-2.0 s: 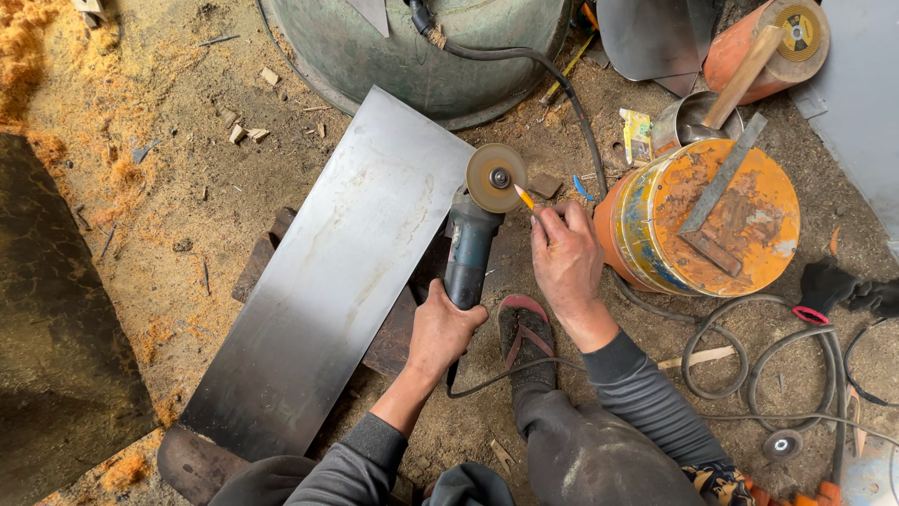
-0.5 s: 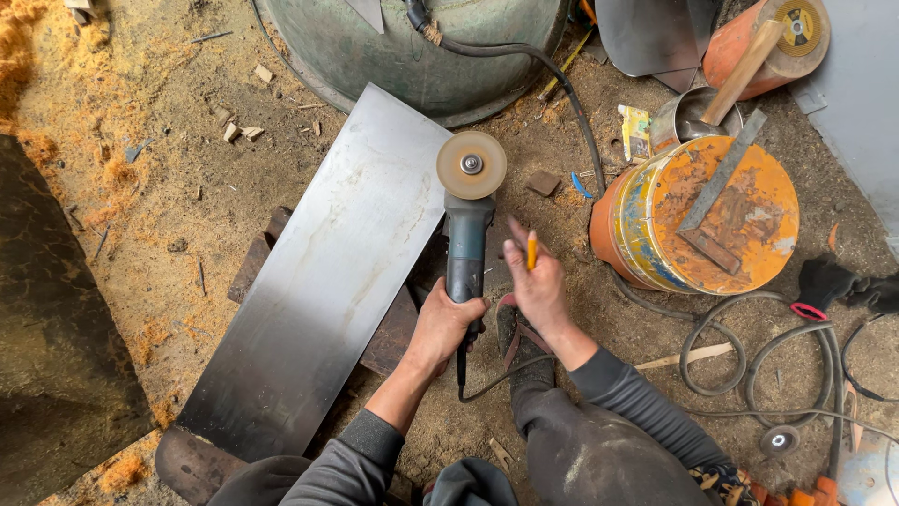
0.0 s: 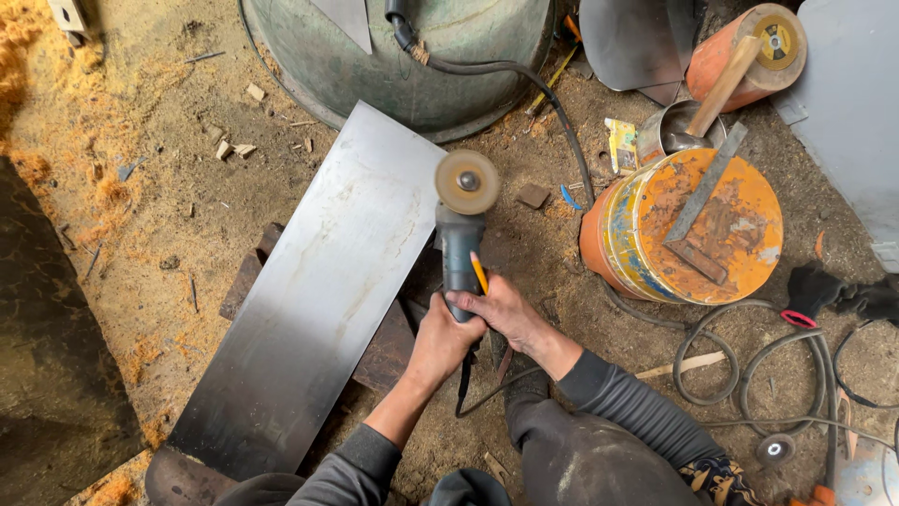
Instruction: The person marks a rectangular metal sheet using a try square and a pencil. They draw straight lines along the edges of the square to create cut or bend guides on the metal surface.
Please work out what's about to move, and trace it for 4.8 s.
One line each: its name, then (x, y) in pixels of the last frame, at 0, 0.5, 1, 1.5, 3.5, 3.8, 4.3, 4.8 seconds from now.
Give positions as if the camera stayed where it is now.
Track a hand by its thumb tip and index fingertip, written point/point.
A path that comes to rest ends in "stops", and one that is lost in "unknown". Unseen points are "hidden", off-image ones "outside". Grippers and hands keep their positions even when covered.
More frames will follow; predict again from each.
angle grinder: (462, 235) (539, 172) (537, 162) (532, 148) (382, 175) stops
yellow pencil: (479, 273) (548, 189) (521, 169) (529, 163) hidden (240, 332) (247, 354) (257, 360)
try square: (694, 207) (694, 207) (694, 207) (694, 207) (74, 441) outside outside outside
left hand: (482, 319)/(458, 303) (490, 323)/(456, 284) (490, 311)/(456, 277) (477, 288)/(444, 254) (243, 484)/(258, 474) (237, 473)/(239, 462) (233, 481)/(235, 481) (235, 477)/(244, 470)
right hand: (457, 298)/(452, 285) (518, 194)/(516, 203) (501, 164)/(504, 198) (510, 164)/(521, 193) (280, 247)/(296, 247) (252, 354)/(268, 348) (250, 361)/(244, 348) (256, 363)/(249, 354)

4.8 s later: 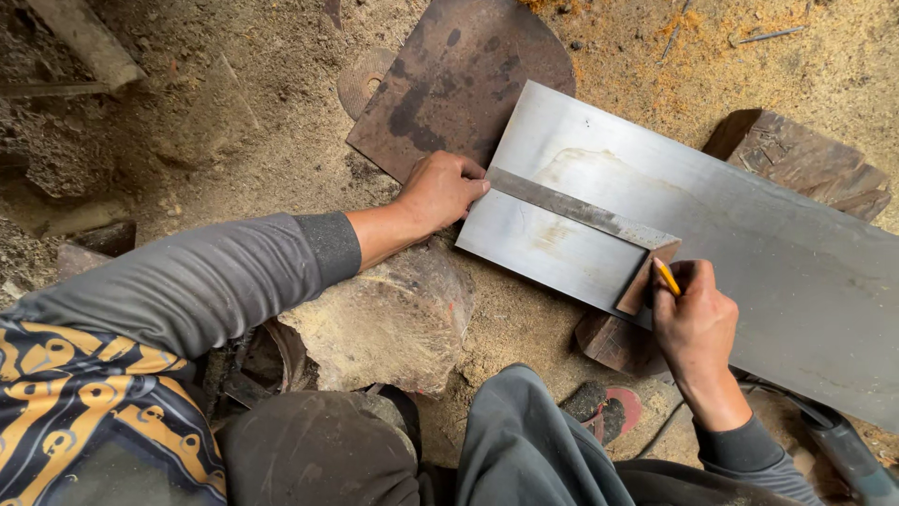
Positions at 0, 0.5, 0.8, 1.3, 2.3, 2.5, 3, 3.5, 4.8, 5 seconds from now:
yellow pencil: (667, 277) (663, 284) (659, 284) (663, 285) (661, 291) (659, 289) (654, 287) (665, 284) (780, 260) (748, 256)
try square: (614, 225) (581, 224) (570, 223) (560, 224) (551, 227) (550, 225) (563, 225) (635, 217) stops
left hand: (487, 185)/(480, 181) (487, 189)/(478, 182) (484, 189)/(477, 185) (479, 193)/(478, 185) (477, 192)/(479, 186) (478, 193)/(478, 186) (490, 195)/(471, 191) (478, 194)/(460, 187) stops
right hand: (661, 272)/(679, 271) (652, 277)/(670, 281) (649, 276)/(667, 282) (652, 276)/(672, 281) (651, 285)/(668, 288) (648, 282)/(667, 288) (649, 287)/(663, 283) (652, 277)/(676, 269) (756, 246)/(735, 242) (705, 251)/(725, 247)

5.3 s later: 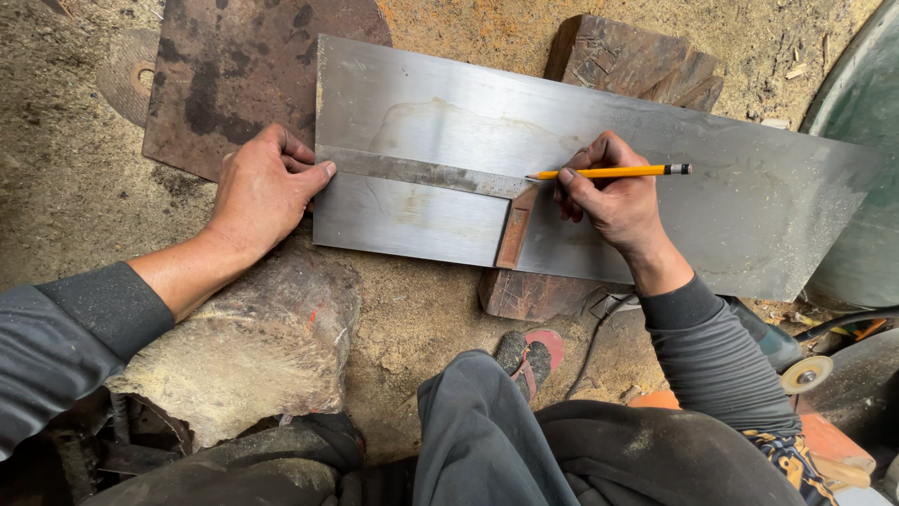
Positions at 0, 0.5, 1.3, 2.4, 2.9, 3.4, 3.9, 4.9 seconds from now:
yellow pencil: (610, 171) (606, 174) (604, 175) (606, 174) (608, 176) (606, 176) (604, 177) (579, 224)
try square: (469, 181) (469, 182) (468, 183) (470, 180) (471, 181) (470, 181) (469, 183) (500, 193)
left hand: (330, 167)/(304, 162) (332, 167)/(307, 161) (332, 167)/(307, 160) (332, 164)/(307, 158) (334, 164)/(309, 158) (333, 165)/(307, 159) (330, 167)/(305, 161) (313, 141)/(277, 124)
right hand: (566, 172)/(581, 172) (561, 174)/(577, 177) (559, 174)/(578, 177) (562, 173)/(577, 175) (564, 174)/(578, 176) (563, 174)/(577, 176) (561, 176)/(575, 178) (546, 223)/(579, 204)

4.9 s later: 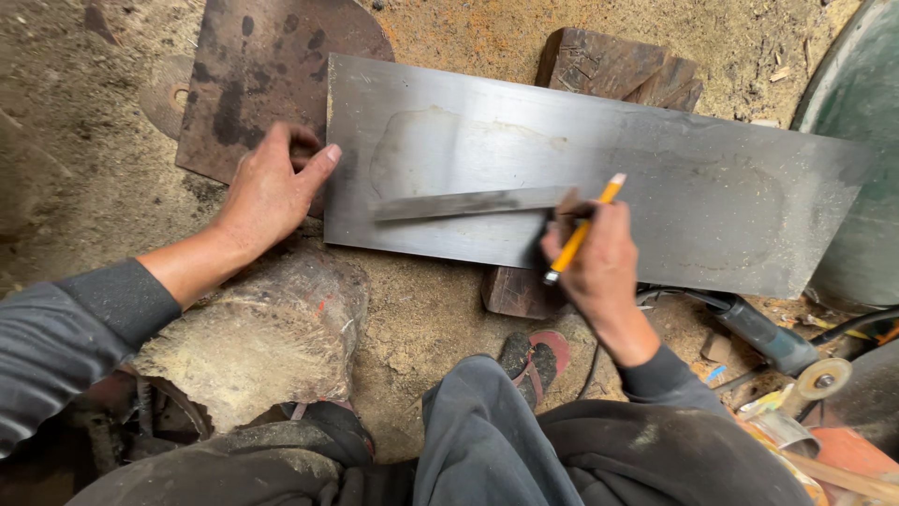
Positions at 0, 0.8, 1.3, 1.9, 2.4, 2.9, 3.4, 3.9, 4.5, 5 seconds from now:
yellow pencil: (584, 229) (690, 246) (696, 245) (696, 249) (697, 251) (696, 251) (698, 251) (674, 245) (796, 234) (751, 203)
try square: (508, 201) (628, 204) (633, 199) (635, 202) (635, 204) (635, 204) (638, 203) (608, 197) stops
left hand: (337, 154)/(307, 141) (588, 272)/(582, 188) (582, 274)/(579, 189) (582, 272)/(583, 190) (584, 274)/(585, 191) (583, 272)/(582, 191) (584, 273)/(585, 190) (561, 266)/(557, 187) (552, 276)/(552, 184) (553, 275)/(554, 182)
right hand: (553, 229)/(583, 209) (653, 239)/(692, 236) (660, 241)/(701, 235) (661, 245)/(700, 240) (661, 246)/(700, 243) (661, 243)/(699, 242) (663, 244)/(701, 243) (639, 236)/(678, 226) (789, 218)/(767, 198) (708, 198)/(721, 200)

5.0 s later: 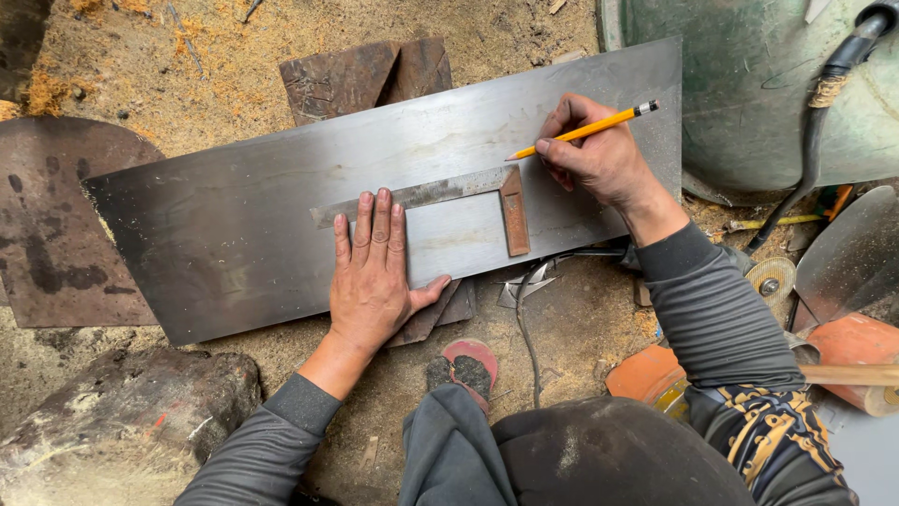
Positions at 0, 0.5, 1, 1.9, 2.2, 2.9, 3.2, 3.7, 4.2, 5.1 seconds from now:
yellow pencil: (582, 132) (578, 133) (574, 135) (573, 137) (572, 137) (570, 138) (570, 138) (573, 137) (683, 184) (477, 229)
try square: (454, 187) (455, 186) (454, 188) (453, 190) (452, 191) (451, 190) (451, 189) (450, 188) (448, 189) (403, 211)
rectangular metal sheet: (406, 193) (406, 193) (406, 193) (406, 193) (406, 193) (406, 193) (406, 193) (406, 193) (399, 196) (326, 199)
right hand: (540, 146)/(555, 141) (534, 147)/(552, 144) (531, 149)/(548, 146) (530, 152)/(546, 149) (529, 151)/(544, 148) (527, 150)/(543, 149) (528, 151)/(544, 149) (529, 149)/(544, 147) (681, 160)/(682, 157) (455, 229)/(474, 203)

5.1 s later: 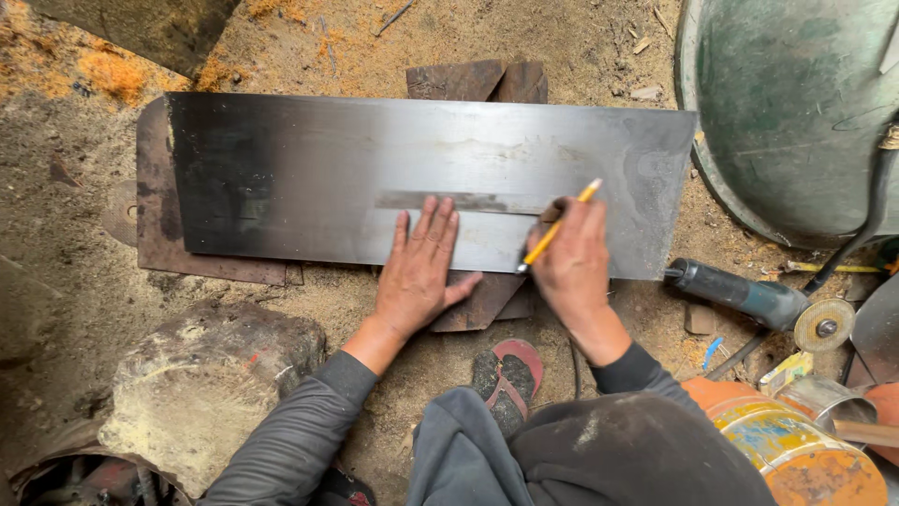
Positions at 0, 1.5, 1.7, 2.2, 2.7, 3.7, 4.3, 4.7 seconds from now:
yellow pencil: (559, 226) (721, 231) (707, 235) (708, 231) (709, 231) (708, 230) (705, 234) (692, 237)
try square: (492, 204) (644, 198) (634, 200) (634, 199) (636, 198) (635, 196) (628, 198) (626, 198)
left hand: (481, 280)/(452, 210) (580, 300)/(579, 202) (582, 296)/(575, 199) (583, 296)/(573, 198) (584, 294)/(572, 196) (584, 292)/(571, 195) (583, 287)/(568, 195) (578, 287)/(562, 196)
right hand: (537, 225)/(560, 201) (688, 231)/(723, 217) (675, 229)/(711, 217) (674, 226)/(710, 216) (675, 226)/(711, 215) (675, 224)/(709, 214) (669, 223)/(709, 207) (666, 223)/(704, 206)

